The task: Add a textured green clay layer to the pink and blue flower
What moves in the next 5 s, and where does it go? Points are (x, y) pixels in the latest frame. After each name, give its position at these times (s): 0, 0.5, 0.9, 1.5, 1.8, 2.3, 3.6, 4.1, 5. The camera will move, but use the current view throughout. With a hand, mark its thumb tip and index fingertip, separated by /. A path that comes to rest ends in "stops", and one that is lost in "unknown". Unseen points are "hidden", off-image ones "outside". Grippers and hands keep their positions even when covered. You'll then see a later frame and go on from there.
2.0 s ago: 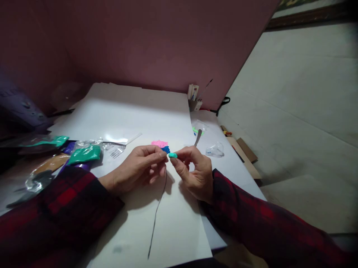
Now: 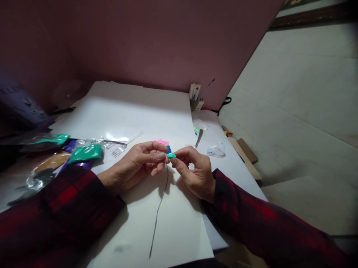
small piece of green clay: (172, 156) (173, 156) (176, 153) (173, 156) (172, 160) (176, 154) (178, 158) (190, 144) (187, 143)
left hand: (167, 156)/(168, 151) (168, 155)/(167, 162) (165, 155)/(164, 165) (164, 155)/(163, 162) (165, 155)/(165, 159) (167, 155)/(167, 160) (170, 153)/(168, 156) (167, 152)/(167, 153) (167, 159)/(170, 156)
right hand: (172, 161)/(173, 160) (173, 162)/(174, 162) (175, 160)/(176, 158) (173, 162)/(174, 161) (172, 166)/(172, 164) (176, 161)/(178, 162) (178, 165)/(179, 163) (193, 143)/(191, 151) (188, 144)/(191, 147)

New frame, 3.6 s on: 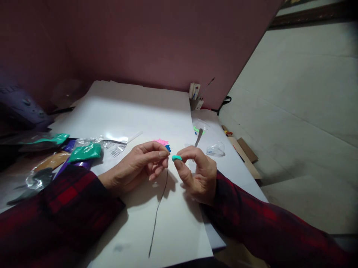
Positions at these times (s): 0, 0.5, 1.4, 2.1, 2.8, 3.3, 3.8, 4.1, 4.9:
small piece of green clay: (177, 158) (189, 144) (187, 143) (185, 144) (186, 145) stops
left hand: (169, 152)/(167, 156) (166, 151)/(166, 153) (166, 158)/(169, 155) (169, 161)/(166, 160) (168, 158)/(167, 156) (167, 160)/(168, 158) (170, 162)/(172, 162) (171, 160)/(169, 160) (167, 153)/(170, 158)
right hand: (177, 164)/(178, 163) (192, 143)/(191, 151) (188, 143)/(190, 147) (186, 146)/(190, 149) (186, 146)/(188, 149) (187, 146)/(190, 149) (186, 147)/(189, 149) (187, 146)/(188, 149) (190, 146)/(192, 153)

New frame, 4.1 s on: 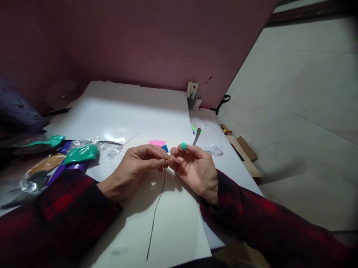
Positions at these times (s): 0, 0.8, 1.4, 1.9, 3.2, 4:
small piece of green clay: (183, 146) (184, 147) (183, 148) (183, 146) (164, 157) (158, 151)
left hand: (167, 161)/(165, 160) (164, 153)/(166, 158) (164, 151)/(164, 153) (163, 149)/(165, 148) (167, 161)/(169, 154) (161, 152)/(164, 148)
right hand: (185, 147)/(185, 149) (186, 146)/(188, 153) (183, 146)/(184, 153) (183, 146)/(182, 151) (169, 153)/(167, 164) (170, 152)/(167, 158)

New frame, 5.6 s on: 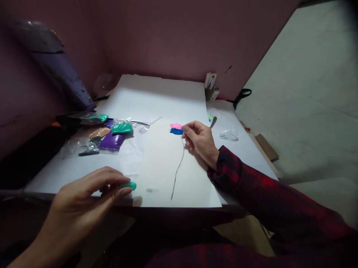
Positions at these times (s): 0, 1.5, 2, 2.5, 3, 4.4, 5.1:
small piece of green clay: (130, 185) (176, 123) stops
left hand: (129, 187)/(130, 183) (180, 118)/(177, 120) (181, 122)/(178, 126) (178, 124)/(176, 129) (179, 126)/(181, 124) (177, 122)/(177, 122) (180, 126)/(176, 136)
right hand: (183, 126)/(186, 131) (176, 125)/(177, 125) (178, 131)/(176, 131) (181, 127)/(182, 129) (182, 124)/(181, 125) (182, 123)/(182, 124) (180, 126)/(179, 125)

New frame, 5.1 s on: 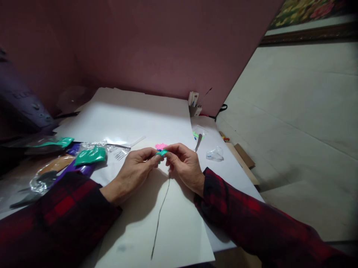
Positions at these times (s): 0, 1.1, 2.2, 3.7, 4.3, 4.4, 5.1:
left hand: (165, 155)/(160, 166) (164, 152)/(163, 163) (167, 155)/(162, 160) (164, 156)/(163, 154) (156, 148)/(154, 154) (154, 147)/(153, 151) (163, 154)/(162, 157)
right hand: (165, 153)/(164, 151) (162, 160)/(162, 154) (165, 158)/(163, 158) (163, 158)/(162, 156) (168, 153)/(170, 155) (170, 150)/(172, 152) (164, 157)/(164, 153)

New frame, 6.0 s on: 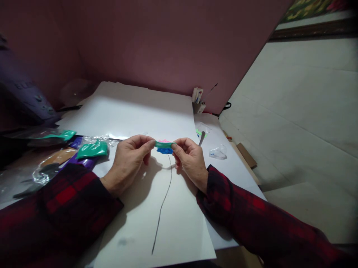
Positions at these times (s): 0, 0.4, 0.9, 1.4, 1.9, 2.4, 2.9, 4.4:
small piece of green clay: (163, 144) (167, 154) (165, 150) (162, 144) (168, 157) (164, 149) (162, 144) (165, 145)
left hand: (158, 142)/(156, 147) (168, 151)/(167, 150) (165, 150)/(163, 155) (157, 142)/(154, 148) (170, 152)/(167, 155) (166, 149)/(162, 155) (155, 140)/(153, 147) (159, 142)/(158, 147)
right hand: (172, 144)/(174, 147) (166, 153)/(170, 150) (164, 154)/(166, 154) (171, 146)/(173, 148) (166, 151)/(169, 153) (164, 153)/(166, 151) (172, 143)/(174, 145) (172, 144)/(174, 145)

